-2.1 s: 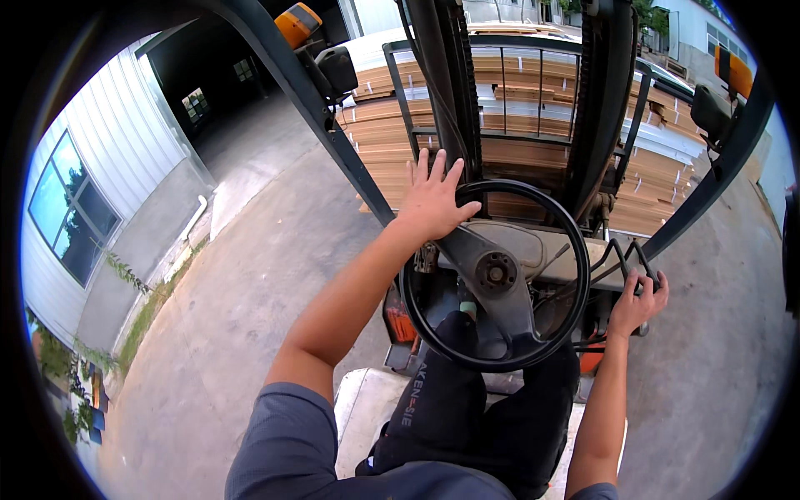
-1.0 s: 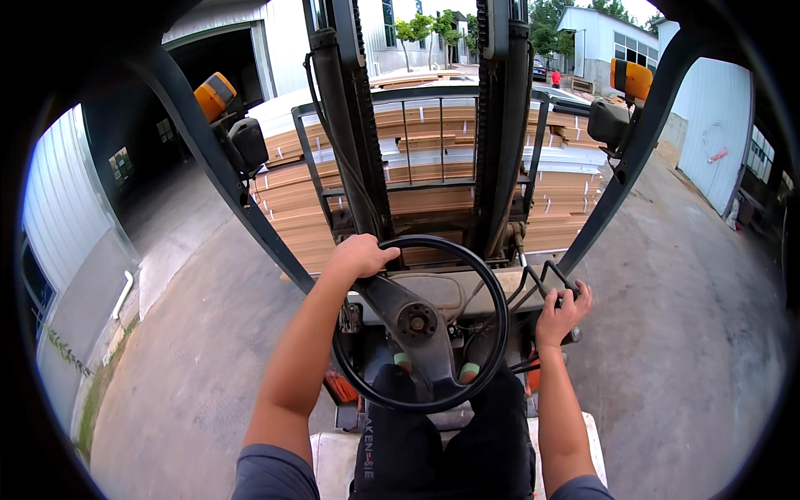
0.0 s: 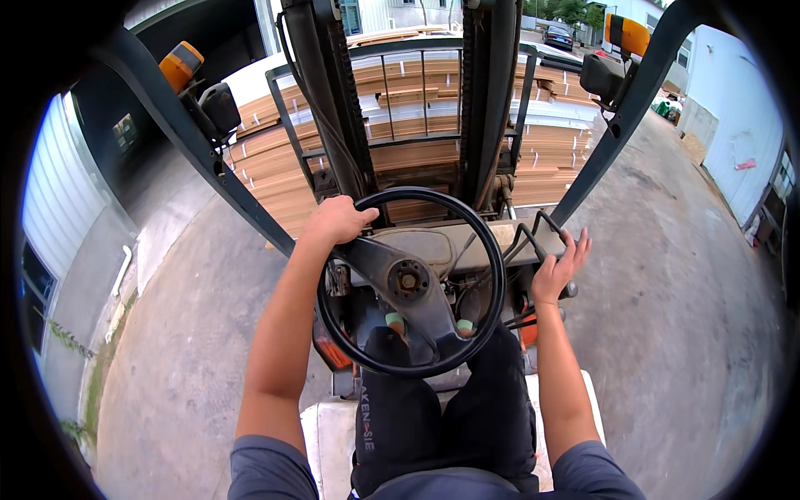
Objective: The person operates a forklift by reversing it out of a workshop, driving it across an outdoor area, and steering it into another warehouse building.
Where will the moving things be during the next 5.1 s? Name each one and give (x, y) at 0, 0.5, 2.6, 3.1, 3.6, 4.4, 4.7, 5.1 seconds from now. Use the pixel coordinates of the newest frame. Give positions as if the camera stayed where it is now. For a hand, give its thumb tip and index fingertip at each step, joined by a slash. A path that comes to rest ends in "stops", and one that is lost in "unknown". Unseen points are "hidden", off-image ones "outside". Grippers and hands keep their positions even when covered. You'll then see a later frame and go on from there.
black steering wheel: (409, 280) (409, 281) outside (412, 449) (423, 314) (409, 287) (415, 284) (412, 272)
orange and black forklift: (419, 246) (420, 247) outside (354, 421) (385, 284) (413, 253) (417, 250) (420, 236)
stack of wooden boards: (410, 125) (411, 130) outside (208, 315) (295, 183) (397, 119) (413, 111) (421, 107)
black bent control lever: (562, 237) (566, 245) hidden hidden (590, 267) (590, 267) (588, 244) (580, 227)
left hand: (377, 214)/(347, 218) (375, 214)/(345, 220) outside (368, 379)/(349, 372) (383, 236)/(368, 237) (473, 173)/(445, 188) (528, 218)/(506, 216) (525, 319)/(519, 316)

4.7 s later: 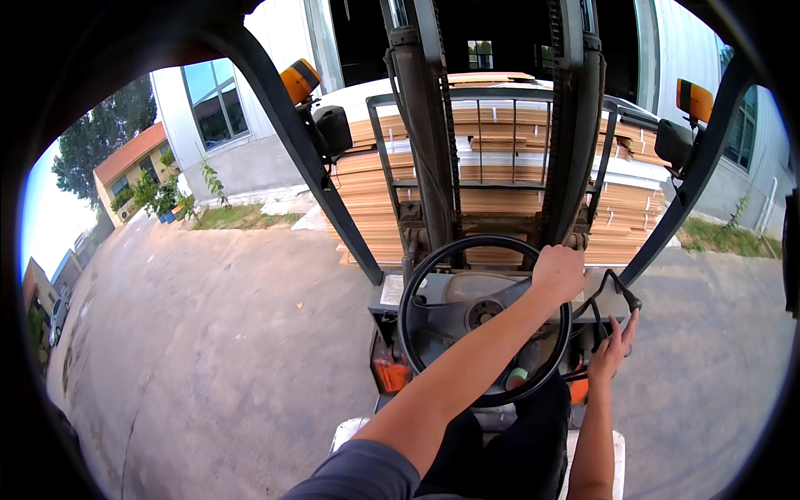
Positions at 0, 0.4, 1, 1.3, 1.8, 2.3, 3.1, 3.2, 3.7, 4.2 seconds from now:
black steering wheel: (485, 319) (486, 308) (487, 313) (482, 312) (470, 323) (469, 327) (473, 314) (474, 314) (475, 312) (474, 305)
orange and black forklift: (490, 290) (495, 278) (494, 284) (485, 284) (472, 294) (460, 300) (482, 288) (483, 287) (483, 285) (478, 279)
stack of wooden boards: (500, 169) (507, 167) (502, 166) (495, 161) (474, 173) (446, 198) (482, 166) stops
black bent control lever: (631, 300) (627, 285) (626, 281) (623, 274) (615, 282) (605, 301) (617, 281) (618, 280) (617, 276) (612, 256)
left hand: (585, 273)/(568, 270) (571, 359)/(567, 356) (472, 360)/(472, 355) (473, 366)/(473, 360) (543, 384)/(539, 380) (573, 299)/(566, 299) (459, 226)/(456, 228) (461, 226)/(458, 228) (462, 225)/(459, 227) (463, 220)/(460, 220)
right hand: (611, 340)/(613, 318) (603, 325)/(602, 309) (605, 321)/(602, 309) (605, 314)/(600, 302) (599, 321)/(593, 309) (598, 330)/(593, 317) (603, 319)/(598, 306) (602, 318)/(598, 305) (602, 313)/(598, 301) (601, 292)/(597, 281)

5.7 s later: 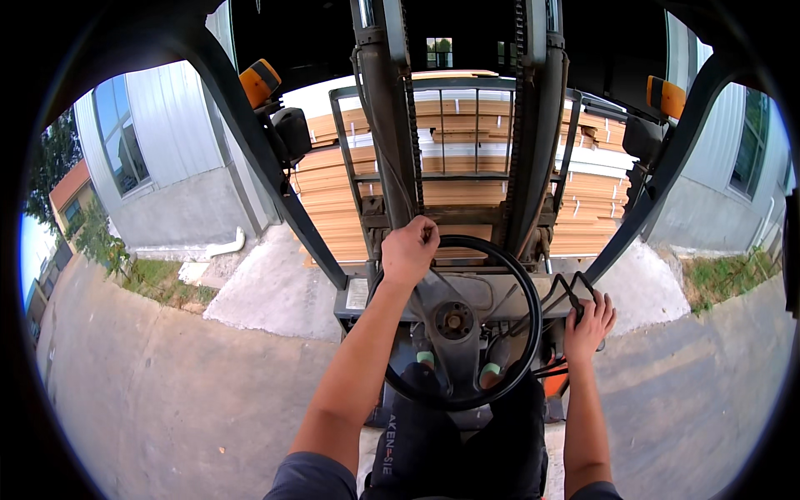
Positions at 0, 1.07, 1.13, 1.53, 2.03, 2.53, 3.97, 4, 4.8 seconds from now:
black steering wheel: (454, 321) (458, 319) (457, 321) (452, 323) (452, 328) (449, 323) (446, 337) stops
orange and black forklift: (460, 291) (465, 290) (464, 291) (460, 294) (444, 300) (446, 292) (431, 309) (431, 311) (446, 308)
stack of wooden boards: (462, 166) (467, 165) (466, 166) (461, 169) (439, 175) (451, 174) (429, 201) (426, 203) (441, 188)
black bent control lever: (595, 296) (597, 294) (597, 296) (592, 281) (592, 285) (583, 268) (586, 299) (585, 299) (583, 307)
left hand: (435, 231)/(432, 232) (439, 229)/(435, 228) (439, 230)/(434, 229) (512, 235)/(507, 234) (561, 347)/(553, 343) (465, 389)/(463, 384) (485, 243)/(481, 242) (478, 242)/(474, 241) (440, 241)/(437, 242)
right hand: (576, 312)/(584, 302) (580, 309)/(588, 299) (579, 311)/(587, 301) (574, 298)/(583, 285) (570, 301)/(582, 284) (566, 282)/(580, 263) (573, 319)/(585, 300) (573, 318)/(586, 300) (584, 341)/(593, 324)

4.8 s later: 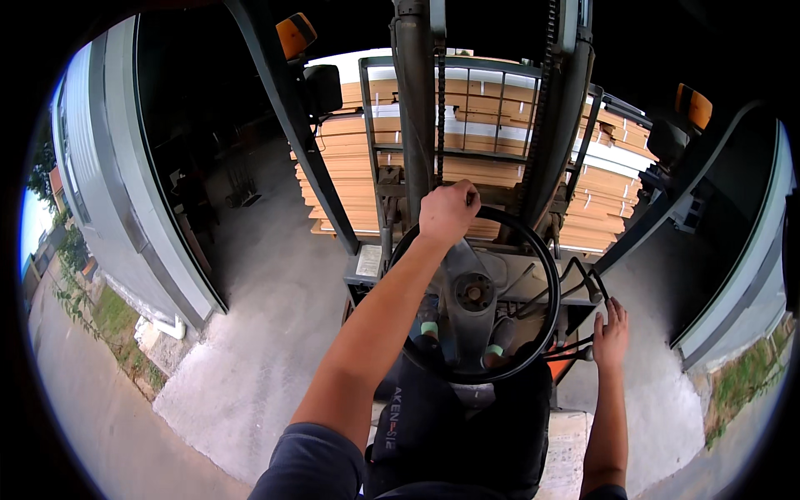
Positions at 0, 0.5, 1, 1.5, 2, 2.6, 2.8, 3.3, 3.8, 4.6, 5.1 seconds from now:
black steering wheel: (472, 292) (478, 282) (478, 273) (479, 272) (475, 269) (483, 265) (486, 264) (487, 262) (489, 253) (485, 256) (485, 241)
orange and black forklift: (472, 267) (479, 258) (474, 248) (476, 245) (465, 248) (478, 244) (480, 243) (481, 242) (485, 232) (483, 230) (482, 219)
stack of wooden boards: (479, 147) (490, 144) (491, 135) (490, 131) (477, 128) (492, 125) (495, 126) (493, 127) (499, 122) (496, 125) (493, 125)
black bent control lever: (606, 297) (606, 297) (606, 297) (606, 297) (595, 256) (592, 243) (595, 243) (593, 242) (594, 242) (591, 239) (588, 232)
left hand: (475, 197)/(472, 199) (497, 184)/(492, 184) (544, 195)/(539, 195) (576, 227)/(570, 227) (563, 330)/(558, 327) (482, 325)/(482, 319) (487, 326)/(487, 320) (487, 324)/(487, 319) (511, 327)/(510, 321) (550, 337)/(544, 332) (549, 316)/(540, 313)
right hand: (601, 315)/(610, 300) (598, 325)/(608, 307) (596, 324)/(608, 302) (599, 297)/(612, 273) (594, 258)/(605, 270) (595, 245)/(614, 262) (597, 244)/(615, 262) (595, 242)/(614, 259) (596, 240)/(612, 262) (593, 236)/(610, 260) (589, 228)/(606, 252)

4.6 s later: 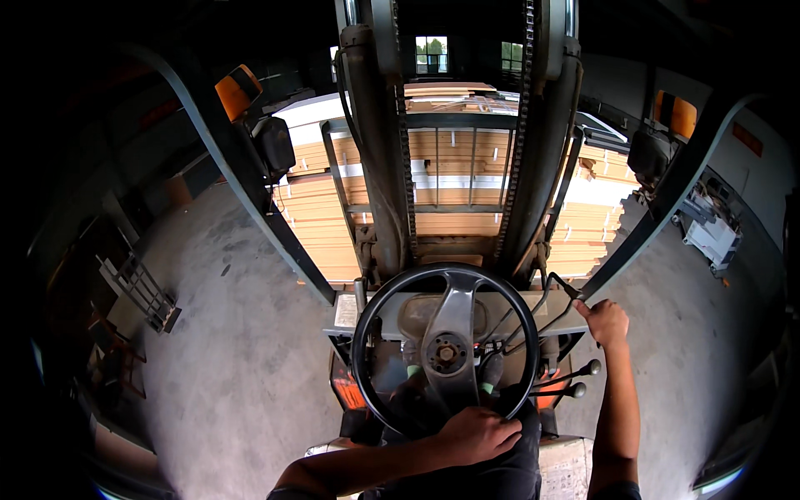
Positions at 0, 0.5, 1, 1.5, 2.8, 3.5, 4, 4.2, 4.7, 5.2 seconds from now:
black steering wheel: (445, 354) (445, 335) (449, 330) (468, 314) (475, 315) (438, 339) (429, 366) (441, 372) (450, 381) (438, 389)
orange and black forklift: (445, 314) (444, 298) (451, 289) (481, 272) (494, 271) (438, 303) (421, 329) (434, 335) (421, 350) (411, 360)
stack of wooden boards: (454, 184) (452, 181) (460, 174) (487, 167) (500, 165) (441, 183) (415, 201) (432, 201) (405, 227) (381, 234)
black bent control lever: (574, 294) (567, 277) (570, 274) (583, 262) (603, 270) (579, 298) (582, 340) (600, 343) (593, 370) (583, 379)
left hand: (516, 438)/(511, 432) (515, 419)/(505, 415) (517, 419)/(512, 415) (529, 404)/(529, 396) (555, 399)/(558, 390) (540, 406)/(533, 404) (534, 424)/(533, 418) (552, 418)/(547, 415) (519, 295)/(506, 292) (429, 301)/(425, 291)
right hand: (575, 302)/(595, 321) (570, 290)/(591, 311) (573, 290)/(592, 311) (580, 284)/(595, 296) (581, 291)/(598, 295) (566, 310)/(585, 318) (570, 336)/(583, 346) (580, 340)/(591, 347) (580, 359)/(590, 352) (578, 366)/(588, 358)

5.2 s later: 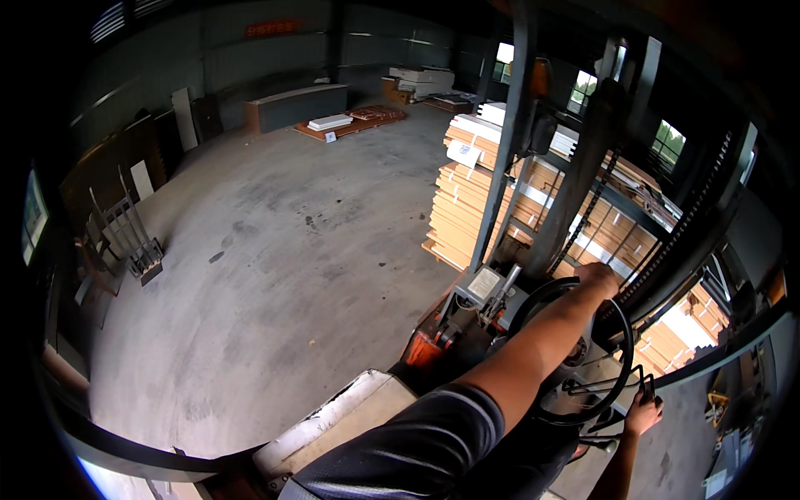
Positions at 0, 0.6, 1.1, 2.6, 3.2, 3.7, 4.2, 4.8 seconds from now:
black steering wheel: (569, 350) (587, 332) (592, 331) (568, 347) (568, 353) (573, 331) (587, 331) (581, 336)
orange and black forklift: (552, 325) (606, 319) (615, 324) (555, 323) (556, 328) (565, 314) (582, 318) (579, 313)
stack of wooden boards: (588, 231) (650, 246) (660, 250) (585, 235) (583, 237) (605, 233) (627, 242) (630, 232)
black bent control lever: (651, 389) (670, 375) (672, 375) (650, 386) (649, 397) (657, 378) (663, 375) (664, 384)
left hand: (604, 285)/(599, 280) (618, 252)/(594, 244) (658, 275)/(640, 271) (641, 359)/(641, 356) (643, 373)/(641, 367) (641, 381)/(637, 378) (625, 398)/(619, 395) (660, 352)/(654, 350)
right hand: (641, 391)/(646, 391) (657, 365)/(659, 370) (662, 365)/(662, 368) (644, 388)/(648, 386) (644, 396)/(648, 396) (647, 373)/(646, 375) stops

